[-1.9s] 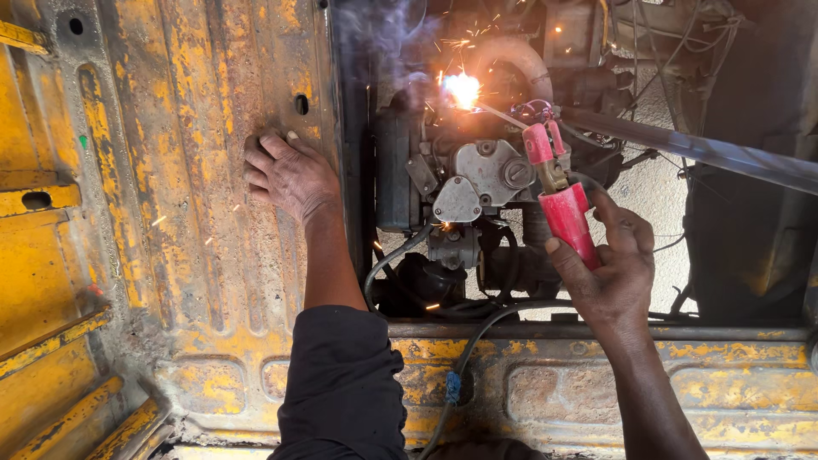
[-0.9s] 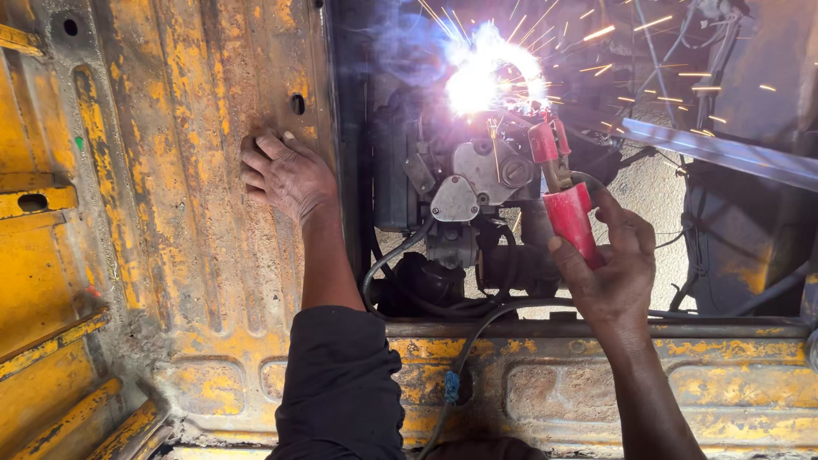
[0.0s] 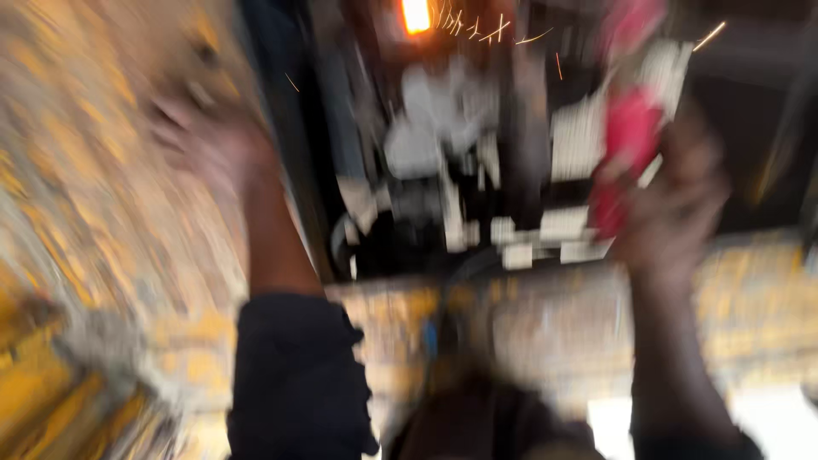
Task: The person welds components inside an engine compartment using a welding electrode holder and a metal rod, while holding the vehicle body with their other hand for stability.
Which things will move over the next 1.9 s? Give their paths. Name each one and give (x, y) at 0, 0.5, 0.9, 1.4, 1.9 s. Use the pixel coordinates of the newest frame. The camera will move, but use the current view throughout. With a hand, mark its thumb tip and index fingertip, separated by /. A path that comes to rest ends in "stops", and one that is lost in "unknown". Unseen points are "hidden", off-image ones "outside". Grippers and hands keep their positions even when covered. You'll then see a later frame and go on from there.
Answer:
red welding electrode holder: (629, 115) (709, 134) (685, 79) (648, 98) (634, 84)
left hand: (201, 94)/(162, 101) (182, 120)/(128, 124) (168, 134)/(106, 145) (188, 111)/(173, 112) (196, 118)/(183, 120)
right hand: (583, 209)/(623, 165) (713, 120)/(693, 117) (676, 109)/(671, 115) (653, 141)/(654, 174) (638, 129)/(642, 152)

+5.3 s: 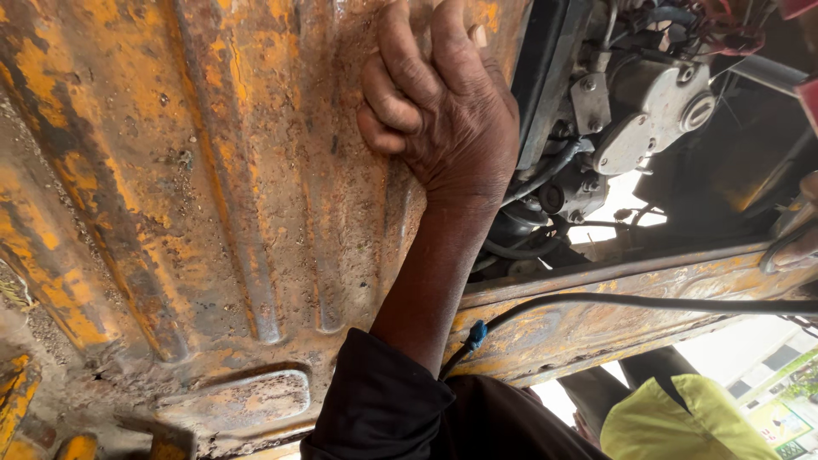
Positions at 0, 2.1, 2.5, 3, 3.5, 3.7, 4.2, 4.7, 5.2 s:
red welding electrode holder: hidden (743, 176) (746, 180) (817, 180) (753, 173) (738, 185) outside (784, 189) (744, 198)
left hand: (477, 37)/(446, 2) outside outside unknown

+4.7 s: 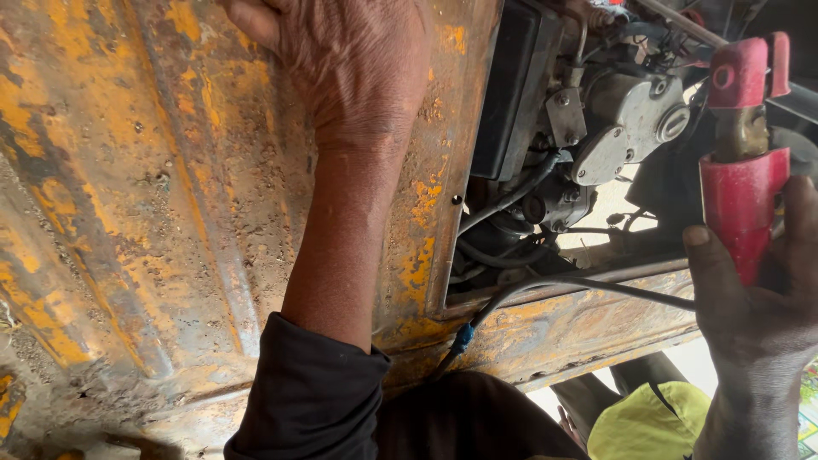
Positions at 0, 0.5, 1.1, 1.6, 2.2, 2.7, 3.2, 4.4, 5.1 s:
red welding electrode holder: (745, 166) (709, 173) (713, 177) (716, 177) (723, 172) (714, 173) (722, 173) (715, 170) (723, 171)
right hand: (699, 245)/(776, 204) (675, 233)/(754, 189) (672, 232)/(759, 196) (676, 234)/(759, 195) (678, 228)/(766, 193) (672, 232)/(757, 194) (680, 231)/(765, 193) (677, 231)/(765, 185) (678, 228)/(762, 197)

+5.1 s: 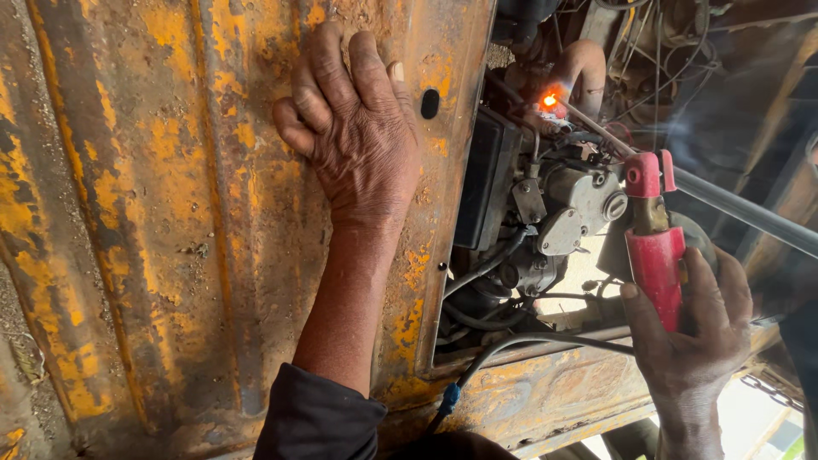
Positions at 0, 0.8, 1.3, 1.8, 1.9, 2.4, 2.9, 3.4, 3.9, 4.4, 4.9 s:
red welding electrode holder: (654, 240) (673, 233) (680, 235) (639, 244) (640, 241) (649, 255) (641, 256) (644, 252) (650, 254) (647, 254) (671, 255)
right hand: (629, 287)/(686, 260) (651, 286)/(698, 247) (648, 288)/(698, 269) (611, 289)/(670, 268) (614, 286)/(671, 259) (617, 297)/(676, 260) (616, 299)/(672, 274) (616, 294)/(672, 263) (624, 301)/(685, 277) (628, 302)/(676, 263) (628, 298)/(698, 273)

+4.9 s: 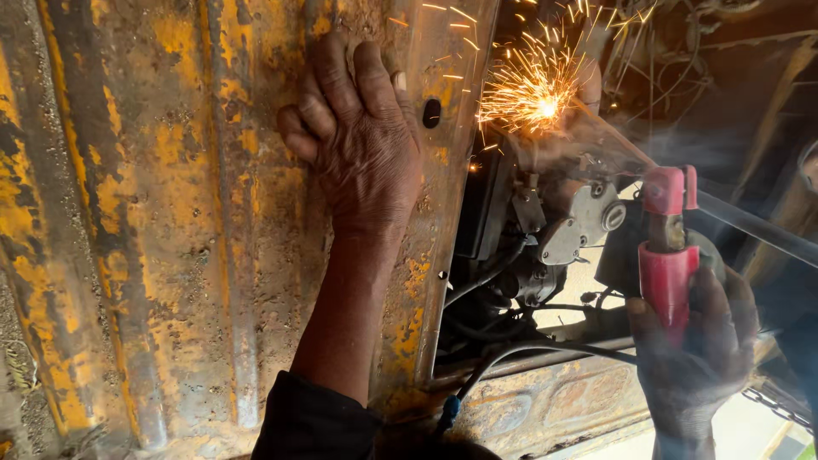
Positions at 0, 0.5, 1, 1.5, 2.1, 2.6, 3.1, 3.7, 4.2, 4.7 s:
red welding electrode holder: (668, 256) (647, 257) (645, 259) (655, 253) (646, 250) (633, 242) (653, 246) (628, 241) (628, 242) (638, 239)
right hand: (626, 299)/(694, 273) (620, 302)/(678, 274) (621, 304)/(679, 277) (627, 299)/(691, 270) (618, 296)/(678, 268) (607, 288)/(663, 257) (620, 296)/(688, 263) (607, 291)/(665, 258) (608, 290)/(664, 256) (613, 290)/(673, 257)

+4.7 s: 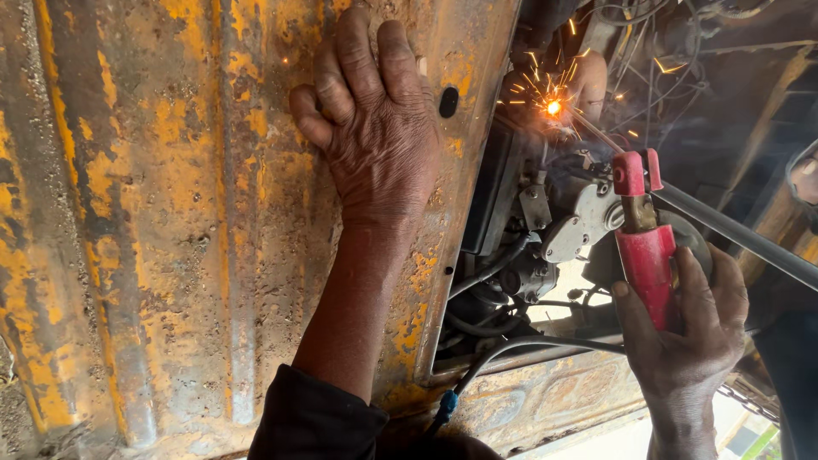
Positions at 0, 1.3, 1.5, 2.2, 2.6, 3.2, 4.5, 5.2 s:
red welding electrode holder: (644, 239) (655, 241) (646, 239) (639, 238) (659, 240) (627, 231) (633, 231) (656, 235)
left hand: (407, 81)/(391, 27) (409, 86)/(390, 30) (408, 86)/(389, 30) (404, 85)/(387, 33) (411, 85)/(389, 28) (408, 85)/(384, 34) (394, 94)/(379, 32) (407, 82)/(384, 28)
right hand: (617, 289)/(679, 258) (628, 289)/(693, 257) (620, 290)/(682, 253) (619, 292)/(669, 246) (629, 286)/(692, 256) (607, 279)/(661, 241) (620, 279)/(669, 240) (625, 282)/(692, 252)

